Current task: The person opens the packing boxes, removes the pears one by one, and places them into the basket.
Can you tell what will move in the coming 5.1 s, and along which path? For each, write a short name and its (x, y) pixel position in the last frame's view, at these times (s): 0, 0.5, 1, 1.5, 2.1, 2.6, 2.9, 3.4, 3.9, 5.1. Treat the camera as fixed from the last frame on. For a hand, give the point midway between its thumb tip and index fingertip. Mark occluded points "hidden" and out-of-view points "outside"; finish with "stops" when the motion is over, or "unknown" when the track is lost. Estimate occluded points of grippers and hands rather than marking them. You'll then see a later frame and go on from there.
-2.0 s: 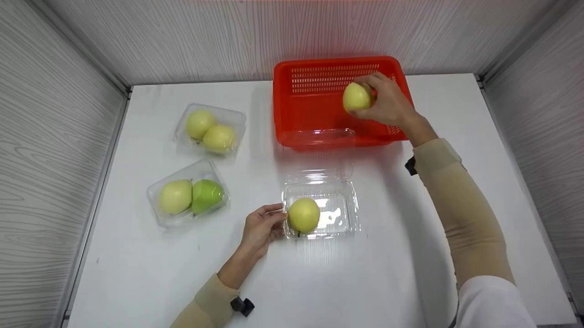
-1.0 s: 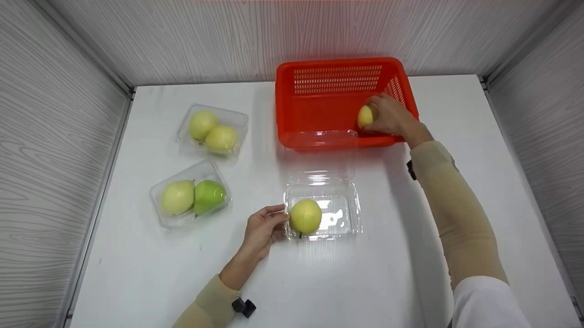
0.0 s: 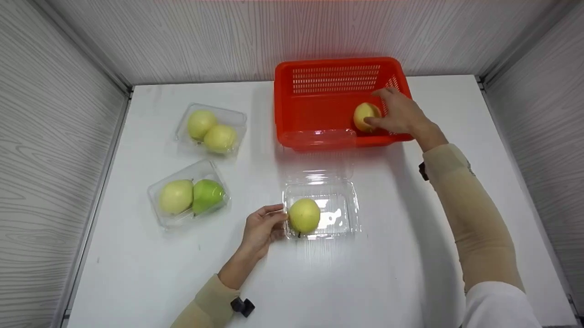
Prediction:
yellow pear: (304, 215) (304, 215) (304, 215) (304, 215) (304, 215) (304, 215) (304, 215) (304, 216) (304, 216) (314, 206)
right hand: (364, 103) (368, 101) (354, 126) (341, 157) (324, 188) (311, 205) (305, 210) (299, 214) (297, 218) (309, 206)

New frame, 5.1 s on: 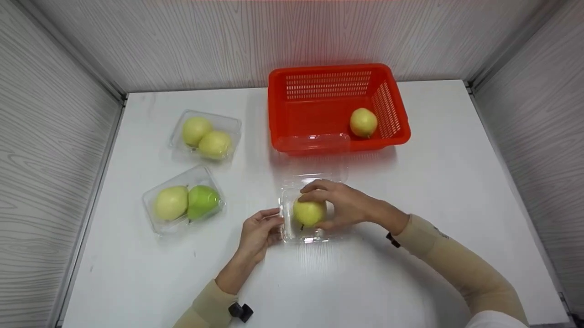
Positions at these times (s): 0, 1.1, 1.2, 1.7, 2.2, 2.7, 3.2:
yellow pear: (309, 210) (330, 177) (333, 171) (344, 137) (353, 109) (355, 96) (353, 95)
right hand: (304, 210) (325, 179) (328, 173) (339, 138) (345, 108) (347, 93) (345, 91)

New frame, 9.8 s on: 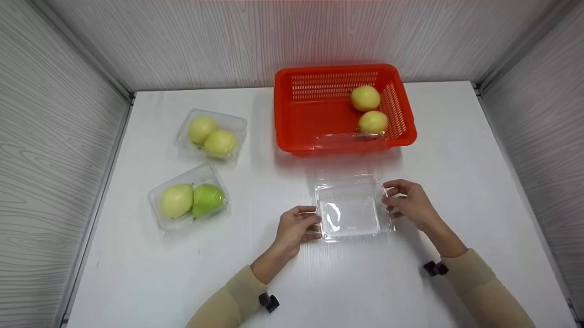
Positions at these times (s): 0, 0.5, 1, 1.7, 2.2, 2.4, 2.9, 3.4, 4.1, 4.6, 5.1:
clear plastic clamshell box: (353, 200) (365, 195) (377, 192) (399, 190) (412, 189) (419, 187) (431, 185) (441, 183) (447, 178) (454, 173) (458, 172)
left hand: (316, 209) (327, 206) (342, 203) (363, 201) (379, 200) (386, 199) (399, 197) (409, 194) (422, 189) (429, 186) (425, 184)
right hand: (378, 188) (389, 186) (403, 183) (423, 180) (437, 179) (444, 177) (458, 175) (468, 176) (482, 172) (489, 167) (490, 164)

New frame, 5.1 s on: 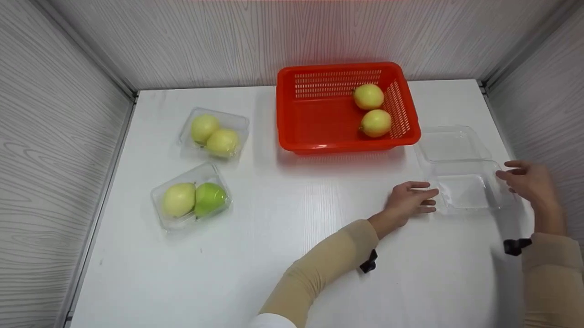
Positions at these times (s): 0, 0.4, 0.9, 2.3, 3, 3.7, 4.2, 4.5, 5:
left hand: (429, 184) (400, 179) (365, 174) (252, 189) (192, 202) (157, 209) (157, 212) (157, 212) (162, 211)
right hand: (496, 163) (485, 155) (456, 156) (337, 179) (282, 197) (247, 202) (232, 198) stops

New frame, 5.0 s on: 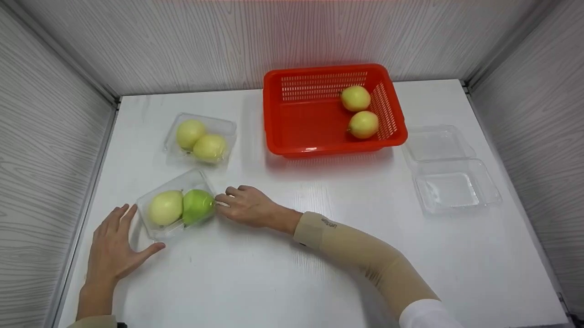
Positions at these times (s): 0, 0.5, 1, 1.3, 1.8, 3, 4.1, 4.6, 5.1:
clear box with a yellow and a green pear: (179, 205) (181, 205) (188, 206) (193, 206) (204, 206) (232, 206) (256, 204) (267, 204) (273, 204)
left hand: (148, 221) (150, 220) (157, 221) (162, 221) (173, 219) (201, 216) (225, 210) (235, 208) (241, 208)
right hand: (219, 200) (221, 200) (227, 203) (233, 204) (242, 206) (270, 212) (291, 213) (299, 215) (306, 217)

